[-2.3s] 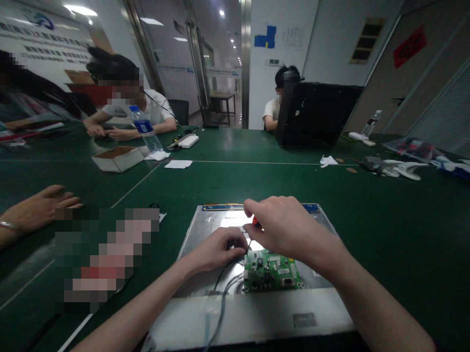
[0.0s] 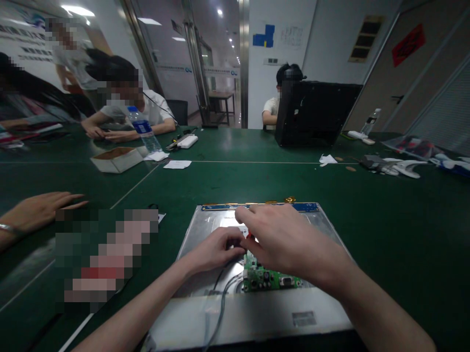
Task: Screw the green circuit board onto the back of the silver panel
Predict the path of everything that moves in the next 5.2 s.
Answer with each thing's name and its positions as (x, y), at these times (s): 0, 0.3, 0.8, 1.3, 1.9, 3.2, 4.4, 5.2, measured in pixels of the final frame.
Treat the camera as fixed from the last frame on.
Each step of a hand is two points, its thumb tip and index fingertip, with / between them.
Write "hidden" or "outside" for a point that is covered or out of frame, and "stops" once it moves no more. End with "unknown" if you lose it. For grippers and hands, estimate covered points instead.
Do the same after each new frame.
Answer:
red-handled screwdriver: (251, 236) (253, 229) (249, 230) (254, 226) (251, 227) stops
right hand: (248, 237)/(243, 228) (241, 228)/(248, 221) (247, 234)/(241, 223) (247, 231)/(251, 222) (249, 232)/(244, 219) (239, 235)/(249, 229) (245, 233)/(240, 222) (234, 234)/(248, 231)

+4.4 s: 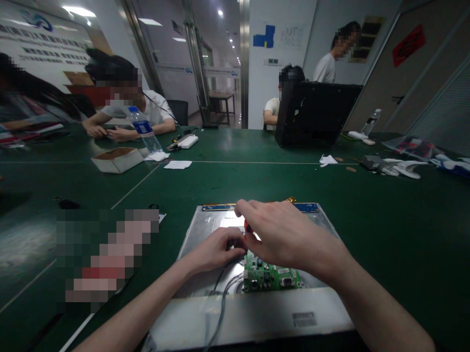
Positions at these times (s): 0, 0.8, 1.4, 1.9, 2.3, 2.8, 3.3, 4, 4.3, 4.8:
right hand: (245, 233)/(241, 223) (235, 235)/(249, 232) (239, 227)/(254, 228) (238, 234)/(249, 230) (246, 238)/(246, 227) (246, 234)/(246, 225) (242, 232)/(252, 230) (245, 235)/(247, 228) (242, 241)/(247, 227) (242, 241)/(245, 226)

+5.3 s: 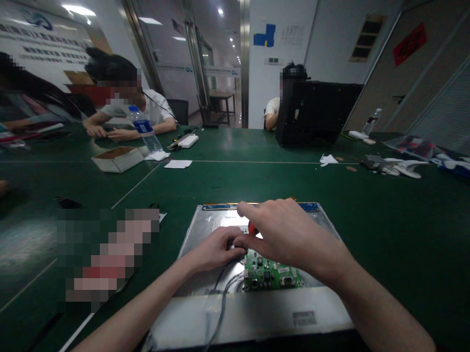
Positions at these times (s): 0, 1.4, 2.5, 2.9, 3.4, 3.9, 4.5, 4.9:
right hand: (241, 236)/(245, 223) (238, 232)/(244, 223) (243, 226)/(249, 221) (246, 226)/(249, 222) (246, 235)/(246, 228) (243, 228)/(249, 219) (244, 227)/(250, 220) (242, 235)/(245, 224)

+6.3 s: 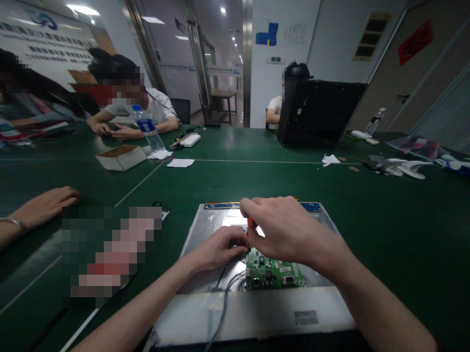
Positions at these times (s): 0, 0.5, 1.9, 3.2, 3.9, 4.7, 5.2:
red-handled screwdriver: (251, 224) (253, 223) (254, 222) (254, 221) (260, 215) (261, 214) (265, 212)
left hand: (246, 250)/(246, 255) (247, 250)/(249, 253) (248, 249)/(249, 253) (247, 250)/(249, 252) (244, 238)/(247, 238) (236, 230)/(241, 232) (241, 253)/(246, 256)
right hand: (251, 228)/(249, 223) (249, 228)/(249, 222) (249, 224)/(250, 220) (249, 225)/(251, 220) (253, 218)/(257, 211) (252, 217)/(257, 211) (257, 217)/(261, 209)

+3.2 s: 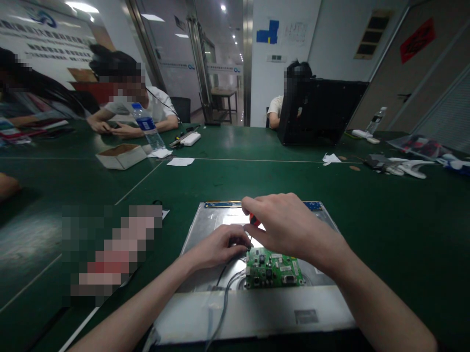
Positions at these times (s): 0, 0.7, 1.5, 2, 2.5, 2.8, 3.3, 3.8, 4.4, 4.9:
red-handled screwdriver: (254, 220) (260, 213) (261, 213) (265, 211) (263, 215) (266, 228) (268, 247) (266, 265) (257, 272) (255, 274)
left hand: (247, 249)/(249, 251) (244, 237)/(247, 237) (236, 229)/(241, 230) (241, 251)/(246, 255) (246, 283)/(252, 285) (248, 283)/(254, 289) (249, 288)/(253, 293) stops
right hand: (249, 223)/(251, 219) (253, 217)/(257, 210) (252, 216)/(257, 210) (257, 216)/(261, 208) (253, 223)/(258, 212) (254, 236)/(259, 225) (256, 258)/(263, 248) (263, 273)/(265, 269) (265, 274)/(256, 271) (264, 273)/(254, 274)

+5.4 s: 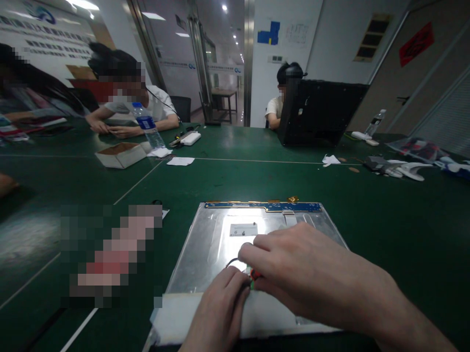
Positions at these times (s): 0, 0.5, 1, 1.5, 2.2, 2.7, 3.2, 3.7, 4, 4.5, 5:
right hand: (265, 276)/(254, 276) (269, 287)/(254, 278) (269, 288)/(254, 277) (266, 277)/(255, 274) (264, 283)/(255, 276) (264, 278)/(254, 275) (260, 278)/(256, 274) (265, 279)/(255, 278) (267, 281)/(254, 278) (262, 280)/(257, 276) (263, 278)/(255, 274)

